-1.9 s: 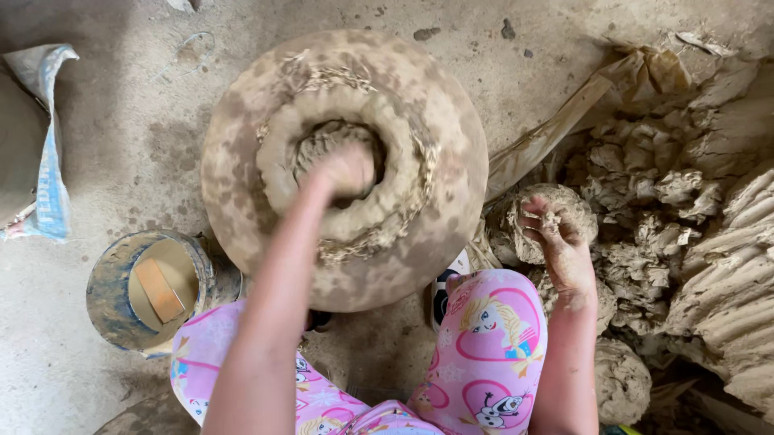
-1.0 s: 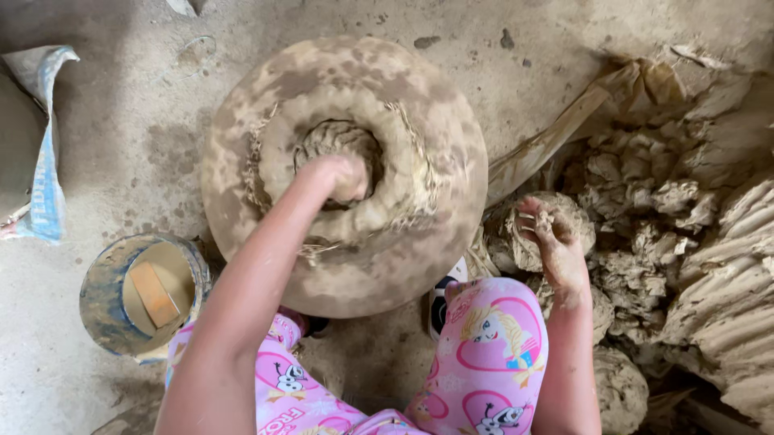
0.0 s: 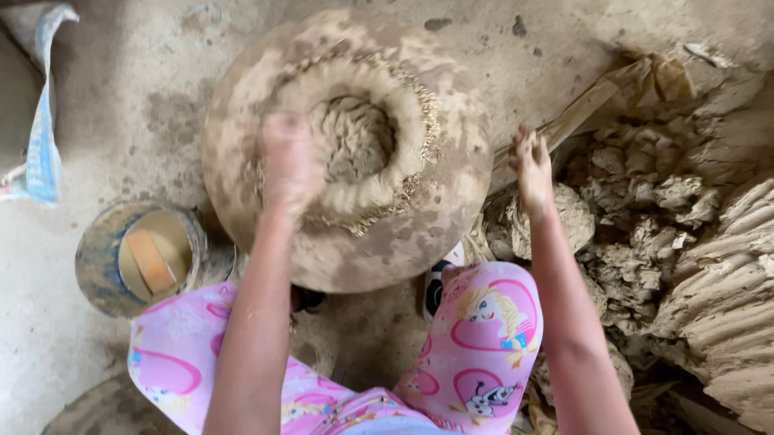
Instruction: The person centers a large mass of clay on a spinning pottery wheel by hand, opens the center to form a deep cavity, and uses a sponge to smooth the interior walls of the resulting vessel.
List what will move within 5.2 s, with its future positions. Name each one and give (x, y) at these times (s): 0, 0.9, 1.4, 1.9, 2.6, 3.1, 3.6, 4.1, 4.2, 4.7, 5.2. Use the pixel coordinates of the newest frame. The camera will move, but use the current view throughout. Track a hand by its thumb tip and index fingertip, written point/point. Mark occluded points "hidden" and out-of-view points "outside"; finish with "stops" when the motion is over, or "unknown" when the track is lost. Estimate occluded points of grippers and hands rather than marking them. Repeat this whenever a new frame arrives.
round pottery wheel: (347, 152) (354, 151) (356, 147) (357, 143) (363, 169) (368, 156) (357, 161) stops
ring-shaped clay vessel: (351, 139) (349, 140) (345, 135) (349, 128) (349, 155) (355, 137) (353, 135) (357, 164) (357, 148) (343, 141) (358, 140)
left hand: (313, 152)/(296, 141) (290, 212)/(252, 159) (292, 217)/(253, 167) (301, 210)/(261, 159) (302, 224)/(257, 176) (306, 223)/(266, 174) (294, 207)/(259, 165) (377, 134)/(321, 66) (396, 160)/(372, 117) (361, 139)/(354, 142) (375, 43)/outside
right hand: (526, 135)/(522, 126) (535, 191)/(529, 182) (489, 98)/(488, 110) (555, 200)/(548, 189) (496, 206)/(488, 193) (517, 257)/(519, 235) (518, 265)/(515, 251) (521, 262)/(521, 244) (520, 258)/(519, 242) (518, 257)/(516, 240) (510, 260)/(511, 242)

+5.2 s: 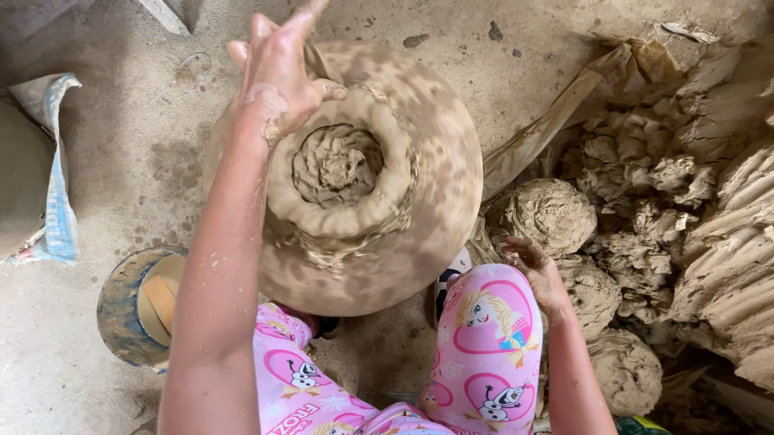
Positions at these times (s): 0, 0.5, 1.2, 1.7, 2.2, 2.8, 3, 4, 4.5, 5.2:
ring-shaped clay vessel: (337, 164) (329, 174) (329, 170) (316, 163) (329, 156) (329, 174) (328, 172) (332, 155) (326, 159) (328, 163)
left hand: (339, 73)/(320, 8) (328, 127)/(333, 114) (347, 177)/(347, 180) (336, 167)/(336, 172) (334, 167)/(338, 176) (339, 182)/(341, 191) (342, 178)/(345, 186) (345, 175)/(344, 181) (346, 177)/(344, 183) (353, 178)/(360, 167)
right hand: (511, 259)/(509, 241) (513, 261)/(512, 242) (509, 218)/(504, 205) (403, 149)/(405, 110) (560, 285)/(552, 261) (521, 225)/(514, 196) (519, 227)/(511, 198) (536, 220)/(531, 201) (534, 224)/(531, 203) (525, 212)/(520, 189)

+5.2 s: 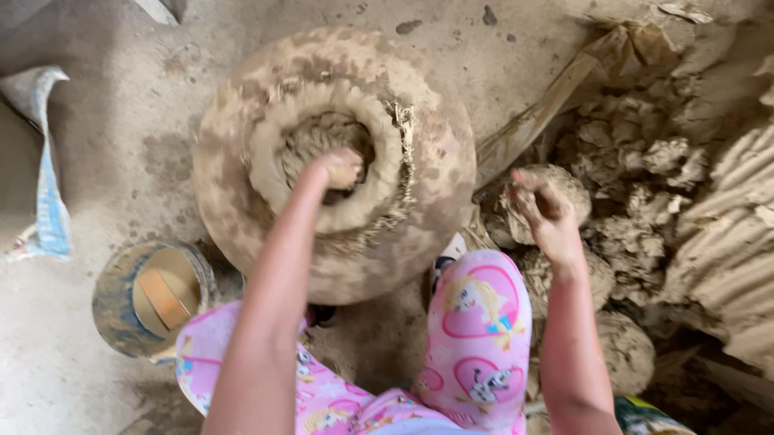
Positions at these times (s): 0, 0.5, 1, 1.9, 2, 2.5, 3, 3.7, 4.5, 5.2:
round pottery wheel: (335, 166) (335, 166) (335, 166) (335, 170) (337, 179) (331, 178) (335, 181) (336, 182) (328, 185) (335, 184)
ring-shaped clay vessel: (327, 155) (296, 210) (296, 210) (334, 151) (335, 160) (328, 163) (326, 163) (323, 162) (322, 162) (334, 162)
left hand: (352, 170)/(358, 159) (322, 278)/(310, 143) (196, 221)/(78, 88) (333, 121)/(252, 81) (311, 115)/(270, 84) (338, 131)/(300, 88) (342, 126)/(295, 68) (333, 113)/(319, 66) (349, 133)/(329, 69) (364, 134)/(342, 80)
right hand: (522, 202)/(518, 178) (381, 286)/(360, 290) (756, 317)/outside (507, 146)/(525, 122) (494, 142)/(507, 118) (511, 152)/(519, 130) (464, 153)/(468, 154) (478, 134)/(475, 127) (485, 157)/(491, 137) (477, 222)/(472, 205)

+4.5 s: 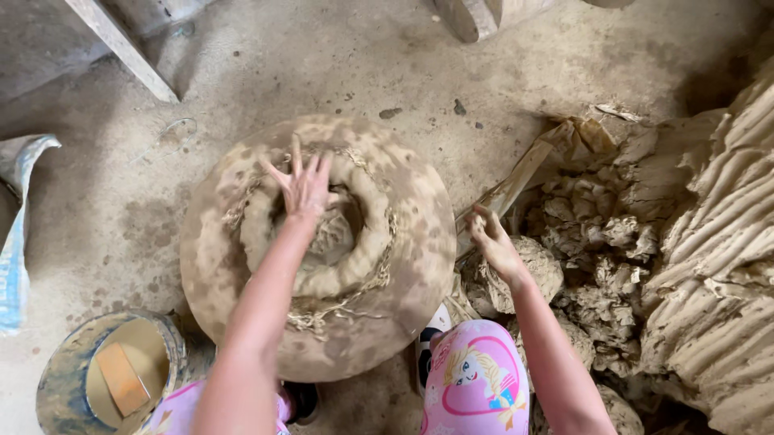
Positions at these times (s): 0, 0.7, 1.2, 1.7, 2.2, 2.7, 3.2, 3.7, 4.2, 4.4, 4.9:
round pottery wheel: (318, 248) (325, 245) (322, 242) (332, 243) (334, 249) (325, 227) (314, 236) (318, 236) (325, 229) stops
ring-shaped clay vessel: (316, 226) (325, 225) (320, 226) (333, 229) (340, 230) (345, 205) (324, 204) (329, 209) (324, 211) stops
left hand: (343, 200)/(329, 142) (356, 200)/(338, 151) (351, 201)/(321, 139) (311, 210)/(321, 190) (325, 230)/(317, 212) (324, 218)/(317, 214) (310, 219)/(306, 220) (313, 217)/(309, 216) (315, 224)/(310, 197) (316, 225)/(312, 195) (315, 222)/(304, 198)
right hand: (472, 225)/(476, 206) (469, 287)/(460, 268) (457, 190)/(457, 180) (472, 274)/(471, 264) (437, 144)/(452, 149) (342, 412)/(336, 395) (349, 420)/(334, 387) (379, 377)/(365, 345) (465, 169)/(466, 174) (408, 302)/(403, 296) (462, 166)/(467, 158)

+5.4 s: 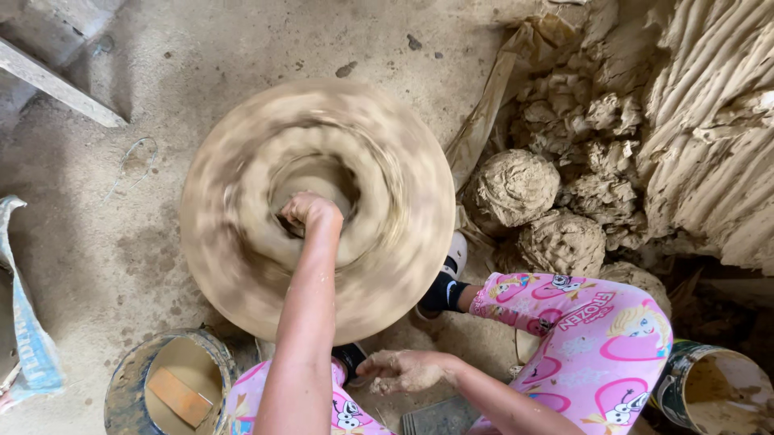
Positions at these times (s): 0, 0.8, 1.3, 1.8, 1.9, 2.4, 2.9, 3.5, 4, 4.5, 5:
round pottery wheel: (317, 211) (315, 211) (288, 242) (288, 242) (288, 242) (288, 242) (285, 230) (282, 234) (301, 231) stops
ring-shaped clay vessel: (314, 197) (307, 197) (286, 217) stops
left hand: (310, 220)/(292, 198) (315, 219)/(312, 205) (333, 308)/(361, 228) outside/(309, 408) outside/(167, 399) (191, 343)/(197, 343) (187, 359)/(189, 360) (127, 258)/(129, 296) (220, 213)/(243, 231) (223, 218)/(246, 241) (231, 221)/(250, 236)
right hand: (378, 391)/(362, 367) (389, 388)/(367, 366) (395, 343)/(385, 326) (480, 324)/(461, 307) (600, 284)/(573, 268) (485, 167)/(495, 141) (437, 223)/(431, 227) (442, 158)/(423, 178) (374, 378)/(367, 370) (370, 382)/(365, 375) (367, 384)/(361, 375)

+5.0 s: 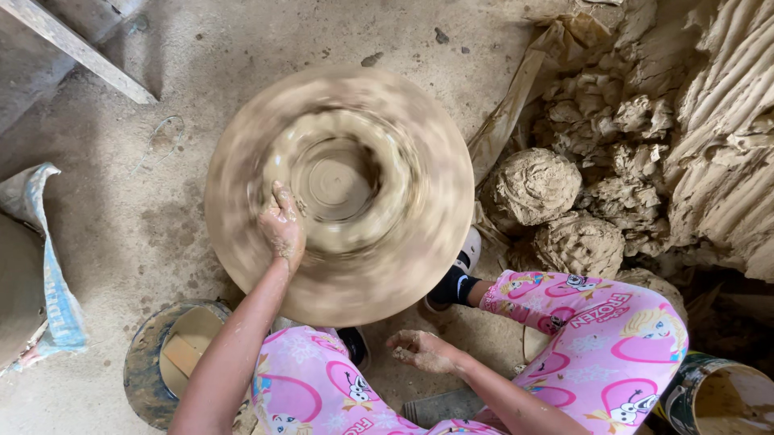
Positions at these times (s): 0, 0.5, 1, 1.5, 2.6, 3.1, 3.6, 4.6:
left hand: (279, 184)/(295, 201) (410, 186)/(412, 155) (280, 138)/(269, 161) (275, 150)/(274, 171) (281, 146)/(283, 168) (281, 154)/(282, 170) stops
right hand: (395, 355)/(389, 347) (446, 164)/(439, 152) (410, 277)/(398, 284) (451, 85)/(452, 100) (402, 343)/(386, 323) (439, 229)/(437, 227) (441, 88)/(448, 80) (379, 363)/(377, 343)

